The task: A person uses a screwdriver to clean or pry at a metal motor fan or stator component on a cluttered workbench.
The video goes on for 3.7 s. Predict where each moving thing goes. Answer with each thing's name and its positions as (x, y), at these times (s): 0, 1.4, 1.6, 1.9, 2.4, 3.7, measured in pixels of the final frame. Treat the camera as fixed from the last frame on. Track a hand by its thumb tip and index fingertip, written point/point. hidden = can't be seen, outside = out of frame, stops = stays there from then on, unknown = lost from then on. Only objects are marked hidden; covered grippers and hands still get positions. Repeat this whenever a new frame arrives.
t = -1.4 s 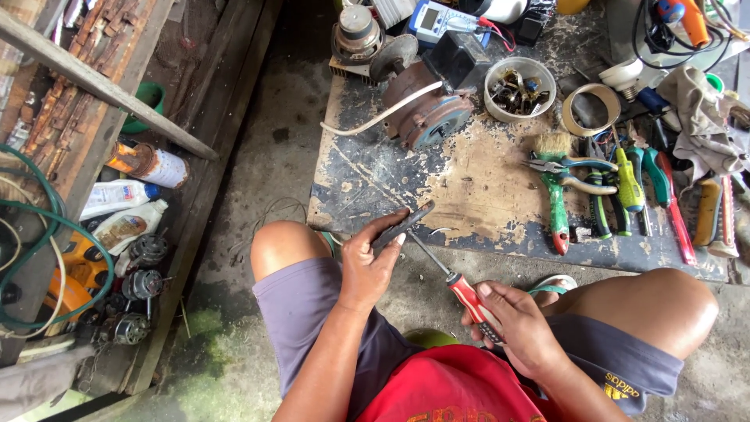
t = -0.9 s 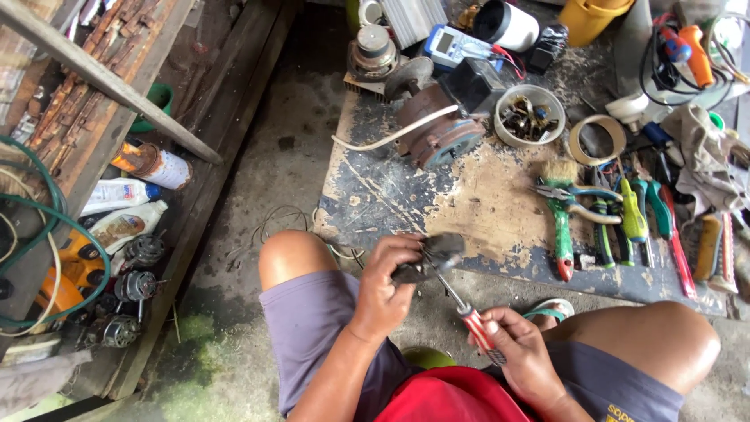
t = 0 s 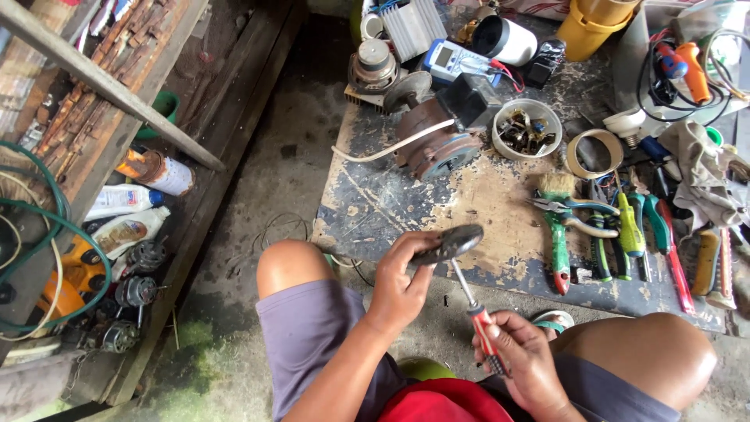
black round motor fan disc: (446, 245) (459, 171) (458, 170) (457, 168) (460, 169) (458, 163)
red and white handled screwdriver: (479, 316) hidden hidden (500, 271) (504, 277) (513, 258)
left hand: (433, 257)/(442, 243) (436, 189)/(439, 173) (434, 184)/(438, 174) (431, 184)/(441, 172) stops

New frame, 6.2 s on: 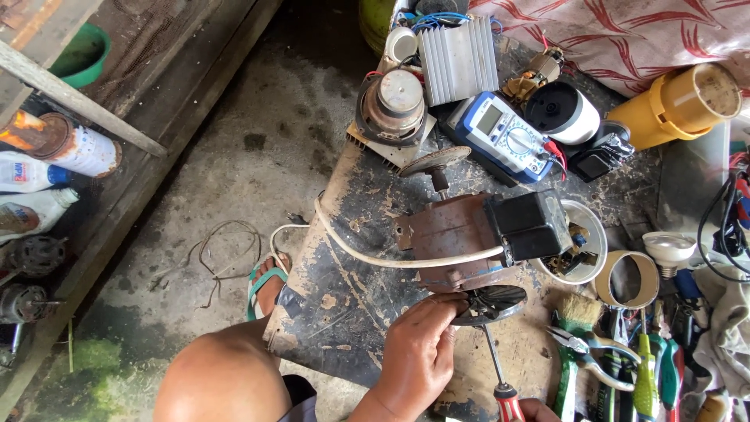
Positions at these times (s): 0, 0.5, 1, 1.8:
black round motor fan disc: (486, 305) (484, 308) (531, 375) outside
red and white handled screwdriver: hidden hidden (508, 418) outside
left hand: (443, 324)/(459, 313) (448, 328)/(460, 315) (479, 379)/(505, 374) outside

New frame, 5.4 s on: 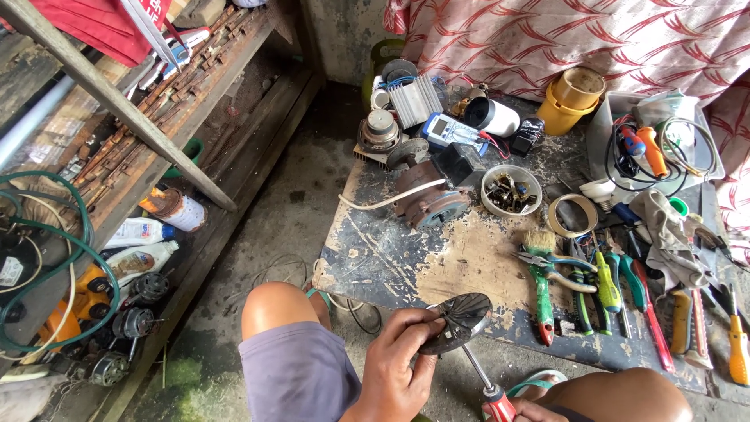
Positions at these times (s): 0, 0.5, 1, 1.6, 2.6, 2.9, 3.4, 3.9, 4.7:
black round motor fan disc: (455, 324) (456, 323) (447, 324) (445, 324) (437, 319) (434, 319) (434, 317) (421, 317) (449, 344)
red and white handled screwdriver: (491, 389) (495, 392) (488, 391) (487, 392) (494, 388) (490, 387) (493, 382) (619, 274) (636, 284)
left hand: (434, 340)/(441, 324) (434, 340)/(441, 325) (429, 341)/(434, 326) (427, 342)/(435, 327) (423, 341)/(429, 325) (420, 340)/(425, 327) (420, 339)/(424, 325) (418, 335)/(412, 337) (444, 358)/(447, 341)
right hand: outside/(495, 407) (500, 408)/(508, 419) (496, 416)/(497, 412) (471, 407)/(503, 406) (486, 406)/(500, 391) (489, 406)/(495, 387) (494, 408)/(506, 392) (609, 295)/(633, 287) (453, 354)/(447, 362)

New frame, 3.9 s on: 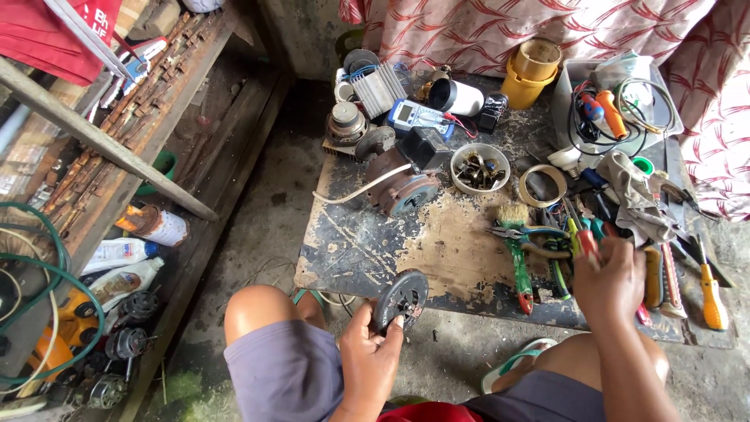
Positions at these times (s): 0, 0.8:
black round motor fan disc: (400, 302) (431, 325)
left hand: (399, 320)/(393, 322) (425, 339)/(427, 322)
right hand: (582, 260)/(603, 250) (437, 334)/(432, 343)

